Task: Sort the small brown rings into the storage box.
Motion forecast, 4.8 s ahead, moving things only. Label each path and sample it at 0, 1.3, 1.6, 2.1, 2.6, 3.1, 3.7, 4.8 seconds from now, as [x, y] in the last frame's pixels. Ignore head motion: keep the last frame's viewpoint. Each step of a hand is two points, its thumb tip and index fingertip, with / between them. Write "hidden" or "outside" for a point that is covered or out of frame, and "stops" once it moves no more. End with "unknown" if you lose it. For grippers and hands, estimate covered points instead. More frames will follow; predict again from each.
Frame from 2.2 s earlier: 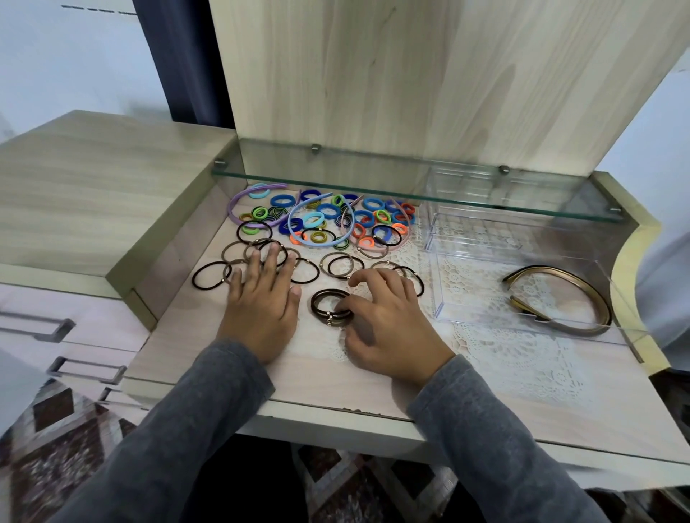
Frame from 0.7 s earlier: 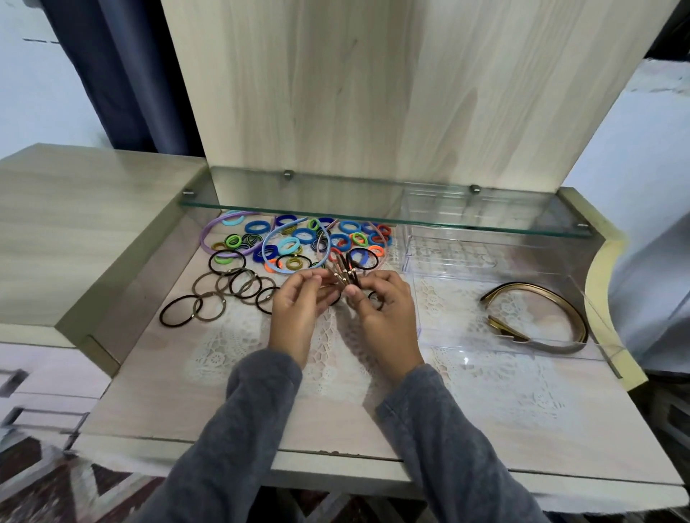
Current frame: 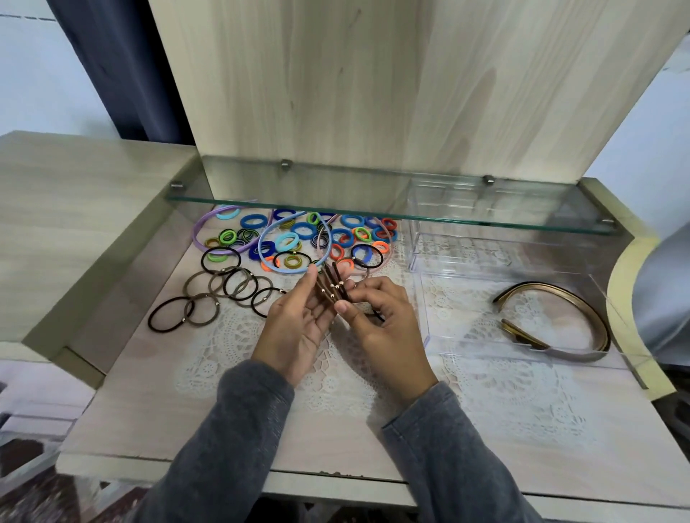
stack of brown and black rings: [331, 285] [335, 291] [335, 292] [334, 293] [334, 292] [326, 294] [398, 297] [448, 322]
left hand: [312, 266]/[340, 266] [323, 275]/[343, 267] [324, 277]/[342, 267] [327, 279]/[346, 271] [319, 271]/[345, 268] [292, 266]/[348, 274] [395, 291]/[383, 293] [434, 310]/[425, 302]
right hand: [335, 304]/[338, 297] [337, 304]/[338, 297] [340, 299]/[339, 297] [342, 298]/[337, 289] [346, 294]/[340, 290] [326, 318]/[330, 310] [412, 304]/[411, 297] [457, 340]/[446, 342]

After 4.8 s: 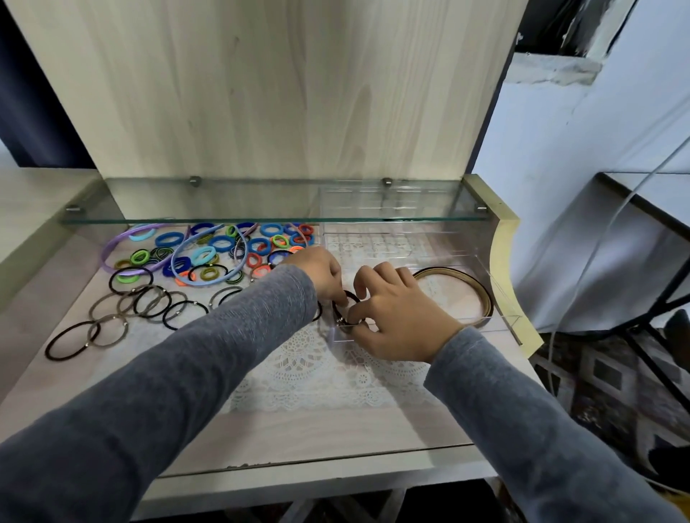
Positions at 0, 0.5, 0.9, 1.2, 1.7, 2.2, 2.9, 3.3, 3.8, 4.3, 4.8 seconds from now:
thin light brown ring: [225, 298] [225, 298] [225, 298] [225, 298] [225, 298] [225, 298] [225, 298] [225, 298] [225, 298] [225, 298] [213, 305]
thin black ring: [293, 308] [293, 308] [293, 308] [293, 308] [293, 308] [293, 308] [293, 308] [293, 308] [293, 308] [293, 308] [277, 308]
left hand: [344, 302]/[333, 296] [350, 306]/[339, 302] [360, 315]/[340, 303] [350, 294]/[343, 294] [332, 293]/[346, 289] [328, 294]/[339, 288] [274, 305]/[285, 281] [222, 312]/[226, 298] [209, 303]/[205, 305] [197, 296]/[190, 292] [194, 293]/[190, 291]
right hand: [352, 323]/[352, 329] [379, 296]/[356, 299] [378, 296]/[363, 304] [370, 293]/[370, 299] [373, 291]/[369, 298] [369, 291]/[367, 298] [350, 295]/[352, 294] [274, 322]/[279, 311] [275, 313]/[287, 294] [294, 317]/[299, 298] [295, 328]/[290, 312]

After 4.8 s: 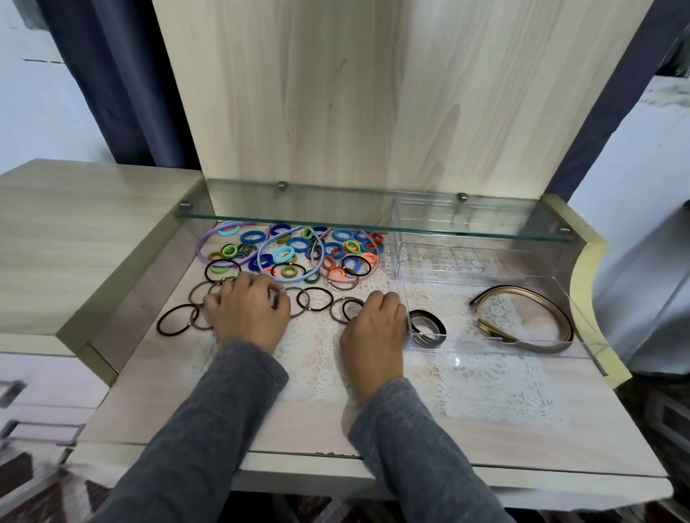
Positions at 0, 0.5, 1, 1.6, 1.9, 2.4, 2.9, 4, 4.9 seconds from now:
thin light brown ring: [293, 301] [290, 294] [305, 327] [302, 337] [302, 337] [302, 337] [302, 337] hidden hidden
thin black ring: [357, 310] [347, 309] [341, 288] [303, 326] [301, 332] [303, 333] [303, 333] [303, 333] hidden
thin light brown ring: [345, 310] [345, 310] [345, 310] [345, 310] [345, 310] [345, 310] [338, 307] [302, 327] hidden
thin black ring: [261, 311] [261, 311] [261, 311] [261, 311] [261, 311] [261, 311] [262, 311] [265, 306] [306, 324]
thin black ring: [315, 299] [315, 299] [315, 299] [315, 299] [315, 299] [315, 299] [315, 299] [315, 299] [331, 296]
left hand: [279, 288]/[274, 286] [290, 281]/[290, 276] [299, 337]/[305, 332] [257, 317]/[255, 316] [257, 321]/[256, 321] [261, 322]/[258, 321] [255, 324]/[253, 323] [254, 322]/[252, 318] [279, 326]/[285, 329]
right hand: [368, 331]/[366, 315] [363, 304]/[356, 294] [347, 302]/[353, 282] [316, 332]/[316, 308] [312, 340]/[310, 317] [369, 302]/[365, 296] [357, 295]/[351, 289] [335, 314]/[322, 304] [346, 305]/[339, 307]

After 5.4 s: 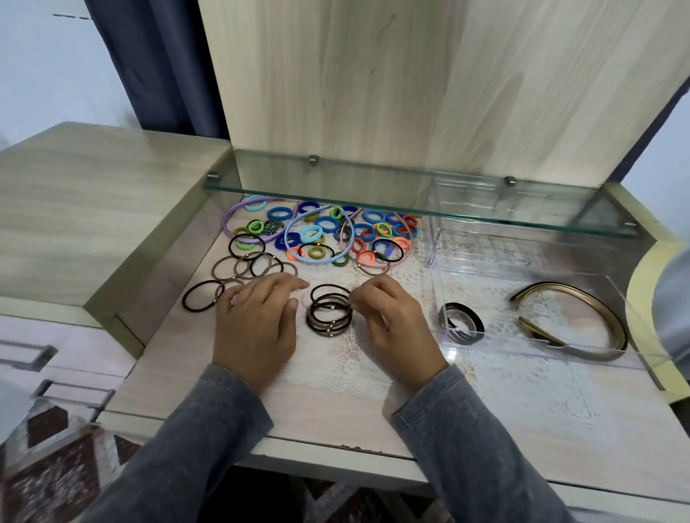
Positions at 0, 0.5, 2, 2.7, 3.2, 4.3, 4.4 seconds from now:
stack of brown and black rings: hidden [330, 314] [362, 272] [363, 278] [359, 279] [360, 285] [361, 284]
left hand: [289, 299]/[304, 285] [289, 305]/[290, 267] [340, 275]/[344, 268] [353, 265]/[372, 259] [348, 268]/[365, 264] stops
right hand: [364, 300]/[351, 300] [359, 307]/[344, 299] [370, 288]/[367, 287] [366, 293]/[363, 290] [369, 294]/[365, 285] [375, 293]/[369, 285] [377, 293]/[372, 286]

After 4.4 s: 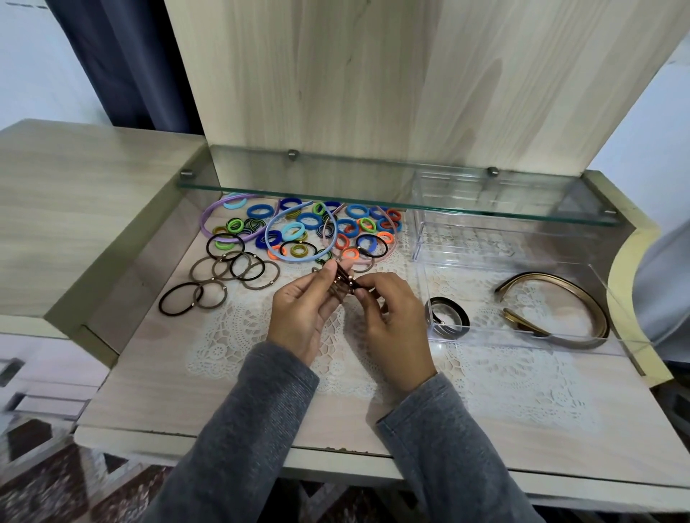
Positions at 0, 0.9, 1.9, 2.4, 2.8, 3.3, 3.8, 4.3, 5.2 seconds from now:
stack of brown and black rings: [344, 281] [353, 269] [343, 289] [344, 288] [341, 284] [330, 285] [375, 281] [455, 278] [482, 305]
left hand: [331, 268]/[346, 263] [328, 266]/[344, 273] [340, 270]/[357, 264] [339, 270]/[357, 261] [325, 261]/[357, 264] [297, 253]/[352, 261] [353, 248]/[379, 263] [453, 274]/[447, 276] [481, 291]/[467, 280]
right hand: [360, 290]/[355, 283] [367, 280]/[363, 277] [356, 287]/[350, 278] [357, 285]/[350, 279] [343, 294]/[342, 290] [329, 306]/[330, 293] [388, 305]/[384, 296] [480, 300]/[477, 291] [507, 327]/[495, 331]

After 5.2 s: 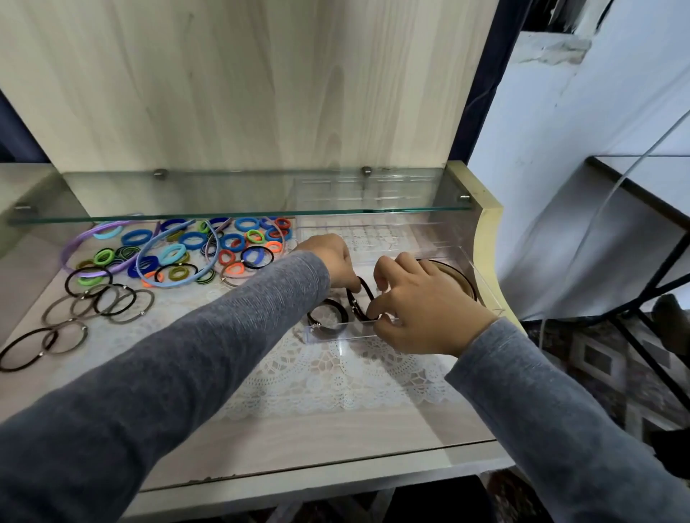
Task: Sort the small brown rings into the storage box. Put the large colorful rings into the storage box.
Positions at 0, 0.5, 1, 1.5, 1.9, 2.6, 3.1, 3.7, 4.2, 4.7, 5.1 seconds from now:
stack of brown and black rings: [361, 300] [363, 302] [360, 305] [364, 307] [367, 312] [367, 312] [367, 312] [367, 312] [367, 312] [367, 312] hidden
left hand: [362, 286]/[349, 277] [363, 297]/[349, 289] [365, 304]/[354, 292] [368, 307]/[357, 297] [375, 296]/[367, 289] [324, 288]/[348, 290] [323, 288]/[352, 289] [306, 285]/[328, 291] [298, 289]/[325, 292] [259, 302]/[296, 277] [203, 320]/[211, 286]
right hand: [372, 317]/[372, 322] [373, 316]/[365, 318] [374, 316]/[356, 316] [384, 309]/[366, 318] [402, 292]/[380, 294] [395, 293]/[373, 294] [396, 291]/[373, 295] [396, 292]/[374, 293] [396, 293]/[374, 297] [391, 288]/[373, 294] [352, 277]/[351, 267]

